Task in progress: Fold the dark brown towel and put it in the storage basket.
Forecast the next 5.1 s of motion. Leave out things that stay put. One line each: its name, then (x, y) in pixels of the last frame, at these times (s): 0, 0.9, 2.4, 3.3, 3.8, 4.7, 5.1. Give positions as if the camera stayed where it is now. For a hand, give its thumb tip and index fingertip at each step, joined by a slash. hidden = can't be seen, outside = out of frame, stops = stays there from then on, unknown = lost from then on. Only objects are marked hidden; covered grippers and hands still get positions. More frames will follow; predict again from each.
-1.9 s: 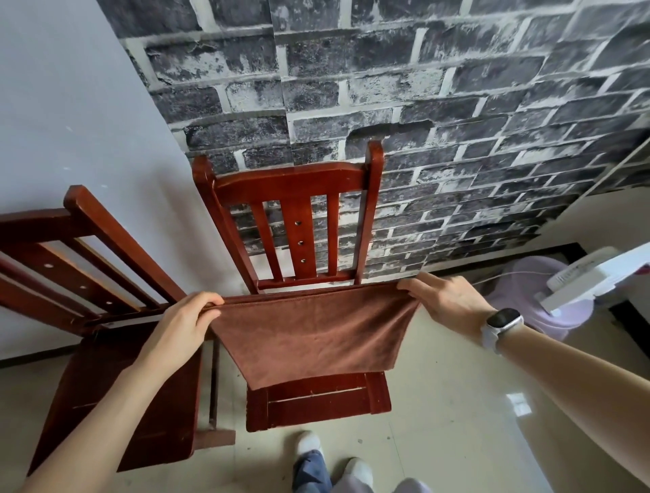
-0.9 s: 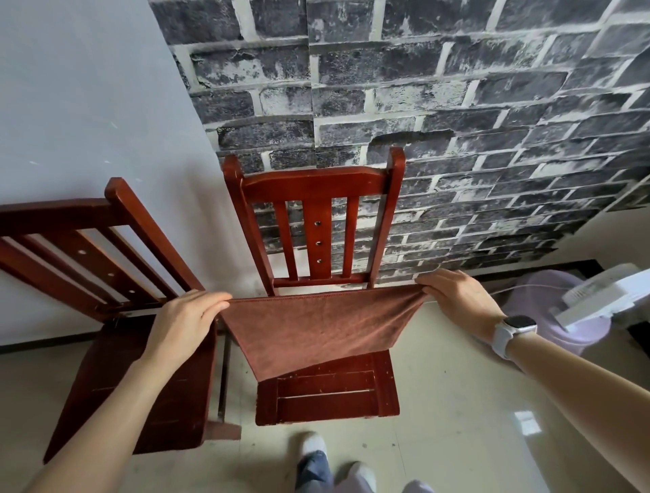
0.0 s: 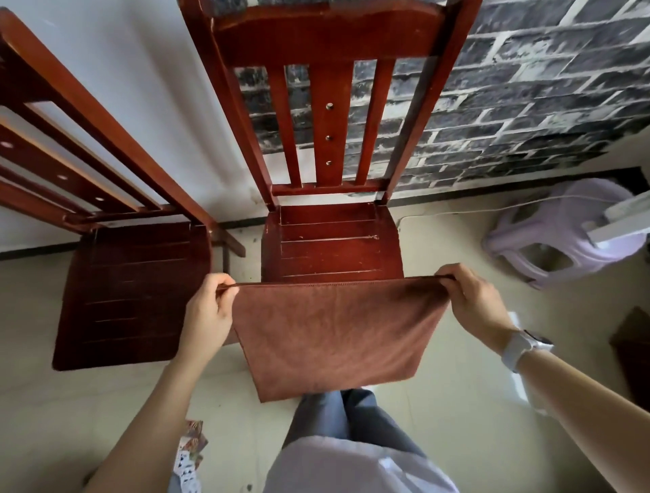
dark brown towel: (336, 335) (322, 253) (327, 285) stops
left hand: (233, 289)/(232, 285) (256, 198)/(259, 195) (269, 319)/(270, 321) (304, 322)/(305, 316) (305, 325)/(305, 321) (296, 318)/(295, 266) (291, 315)/(292, 279)
right hand: (443, 277)/(435, 277) (396, 195)/(393, 191) (395, 317)/(393, 320) (359, 328)/(354, 319) (357, 327)/(354, 321) (380, 313)/(373, 277) (396, 291)/(398, 288)

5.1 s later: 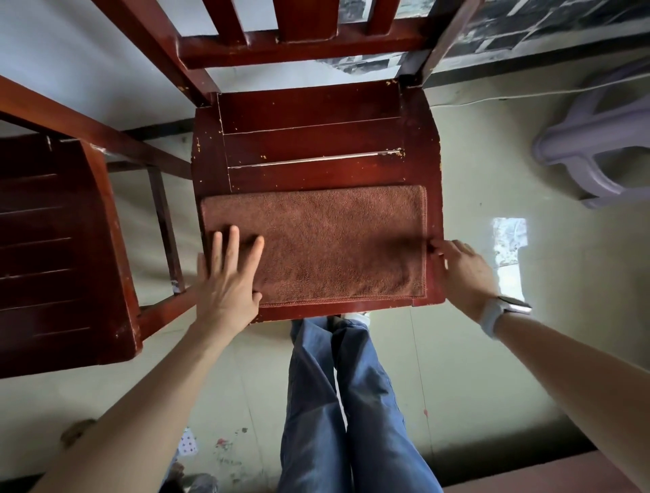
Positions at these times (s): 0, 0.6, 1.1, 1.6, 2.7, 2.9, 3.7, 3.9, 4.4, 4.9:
dark brown towel: (317, 245) (317, 246) (269, 248) (264, 252) (266, 246) (262, 251) (311, 231) (311, 231) (377, 272) outside
left hand: (260, 294)/(255, 236) (261, 289)/(261, 237) (233, 275)/(247, 266) (230, 279)/(226, 269) (258, 293)/(226, 237) (245, 260)/(237, 217) (262, 207)/(245, 199) (268, 206)/(262, 202) (317, 238)/(296, 209) outside
right hand: (433, 252)/(433, 242) (413, 247)/(418, 256) (266, 256)/(270, 220) (254, 194)/(260, 181) (285, 289)/(269, 246) (294, 269)/(301, 242) (360, 232)/(371, 235) (355, 234)/(350, 241) (444, 271)/(447, 250) outside

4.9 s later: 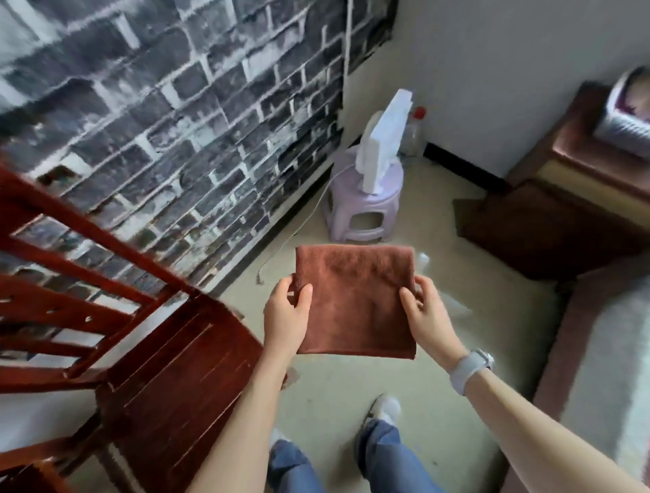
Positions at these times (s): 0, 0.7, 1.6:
dark brown towel: (355, 300) (645, 161) outside
left hand: (307, 284)/(302, 277) (612, 123)/(598, 117) outside/(641, 72)
right hand: (401, 288)/(403, 276) outside outside

